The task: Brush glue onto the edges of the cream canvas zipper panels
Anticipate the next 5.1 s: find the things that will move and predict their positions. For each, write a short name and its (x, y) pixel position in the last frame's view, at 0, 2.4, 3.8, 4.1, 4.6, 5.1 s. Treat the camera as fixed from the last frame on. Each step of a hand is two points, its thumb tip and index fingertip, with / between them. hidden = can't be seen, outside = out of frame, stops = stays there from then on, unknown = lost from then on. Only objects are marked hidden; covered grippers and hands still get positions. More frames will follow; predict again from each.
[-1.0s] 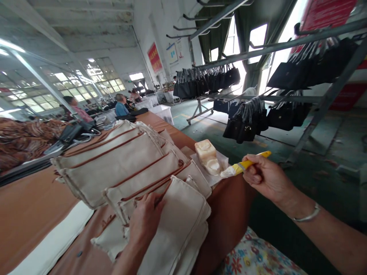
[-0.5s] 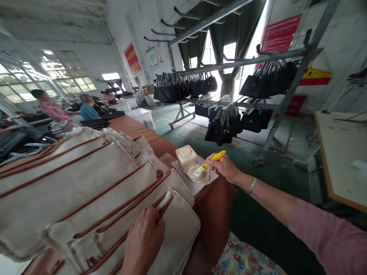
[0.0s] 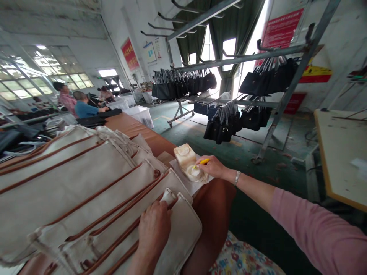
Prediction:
yellow glue brush: (200, 163) hidden (200, 178) (204, 162) (203, 173) (193, 188)
cream canvas zipper panel: (166, 241) hidden outside stops
cream canvas zipper panel: (177, 231) (177, 231) hidden (168, 234) (158, 240) (163, 244)
left hand: (168, 211)/(168, 213) outside unknown

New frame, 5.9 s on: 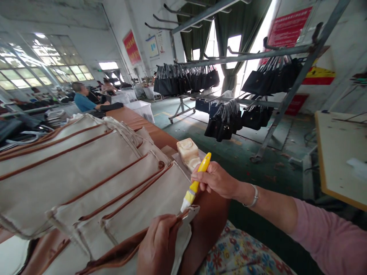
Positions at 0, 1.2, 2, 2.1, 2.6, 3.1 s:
yellow glue brush: (196, 183) (232, 167) (224, 167) (221, 169) (205, 169) (200, 165)
cream canvas zipper panel: (163, 248) (153, 239) (158, 238) (159, 235) (161, 232) (164, 234)
left hand: (178, 225)/(178, 222) (151, 225)/(145, 238) (168, 209)/(164, 213) (171, 200)/(165, 202) (177, 194)/(177, 194) (182, 202)/(183, 199)
right hand: (195, 174)/(197, 181) (234, 158)/(231, 163) (225, 161)/(224, 165) (223, 161)/(221, 166) (204, 163)/(203, 169) (196, 162)/(199, 170)

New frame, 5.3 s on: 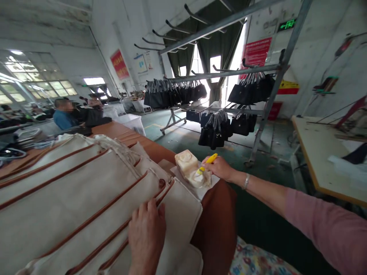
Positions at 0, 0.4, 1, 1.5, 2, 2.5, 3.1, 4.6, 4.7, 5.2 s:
yellow glue brush: (206, 164) (206, 164) (215, 173) (217, 170) (239, 179) (267, 128) (232, 190) (202, 206) (201, 193) (209, 193)
cream canvas zipper panel: (166, 233) (182, 225) (201, 235) (211, 245) (214, 261) hidden outside outside outside hidden
left hand: (162, 206)/(156, 205) (178, 193)/(175, 196) (190, 208)/(187, 203) (200, 220)/(199, 211) (211, 243)/(212, 229) (220, 181)/(211, 199) (156, 245)/(147, 249) (181, 260)/(183, 251) (180, 260)/(181, 252) unknown
right hand: (204, 164)/(202, 166) (204, 168)/(201, 170) (214, 168)/(211, 173) (217, 165)/(214, 170) (231, 173)/(230, 180) (268, 121)/(267, 126) (232, 181)/(230, 185) (193, 200)/(198, 208) (194, 199)/(198, 206) unknown

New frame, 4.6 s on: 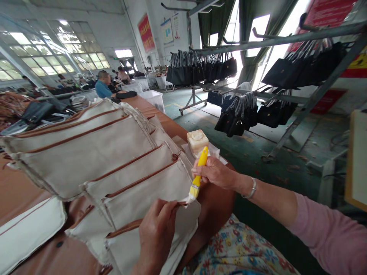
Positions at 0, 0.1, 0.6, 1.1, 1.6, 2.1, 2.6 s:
yellow glue brush: (198, 175) (199, 164) (208, 167) (216, 169) (211, 148) (210, 153) (220, 150)
cream canvas zipper panel: (158, 241) (152, 242) outside outside hidden hidden hidden
cream canvas zipper panel: (146, 195) (146, 195) (146, 195) (146, 195) (152, 193) (154, 195) (155, 188)
left hand: (174, 209)/(177, 203) (174, 208)/(176, 204) outside (49, 192)/(43, 183) (173, 167)/(169, 168) (163, 186)/(163, 183) (166, 169)/(164, 173)

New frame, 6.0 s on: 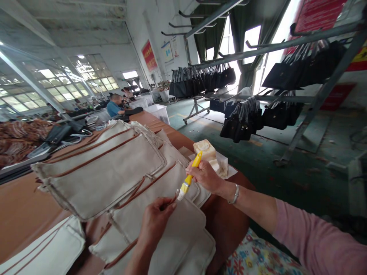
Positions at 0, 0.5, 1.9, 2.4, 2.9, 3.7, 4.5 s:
yellow glue brush: (190, 176) (199, 168) hidden (222, 154) (222, 162) (223, 157) (225, 179)
cream canvas zipper panel: (166, 241) (178, 243) outside hidden hidden hidden hidden
cream canvas zipper panel: (146, 202) (146, 202) (146, 202) (163, 193) (171, 192) (182, 202) (184, 233)
left hand: (176, 202)/(175, 202) (186, 213)/(187, 211) outside (165, 178)/(161, 176) (178, 172)/(177, 175) (190, 194)/(191, 188) (202, 212)/(204, 209)
right hand: (187, 169)/(187, 175) (196, 164)/(197, 171) unknown

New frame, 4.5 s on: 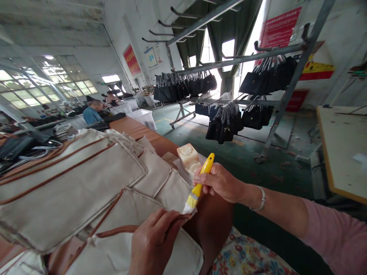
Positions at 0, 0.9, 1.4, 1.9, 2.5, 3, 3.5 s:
yellow glue brush: (200, 184) (205, 182) (182, 176) (191, 165) (186, 183) hidden hidden
cream canvas zipper panel: (155, 248) (157, 246) (174, 241) (184, 245) (183, 254) hidden hidden
left hand: (180, 221)/(183, 217) (158, 211)/(155, 215) (171, 206)/(173, 201) (181, 214)/(184, 212) (185, 219)/(183, 227) outside unknown
right hand: (199, 173)/(200, 181) (204, 174)/(205, 178) (180, 169)/(182, 175) (188, 162)/(189, 169) (181, 173)/(185, 182) unknown

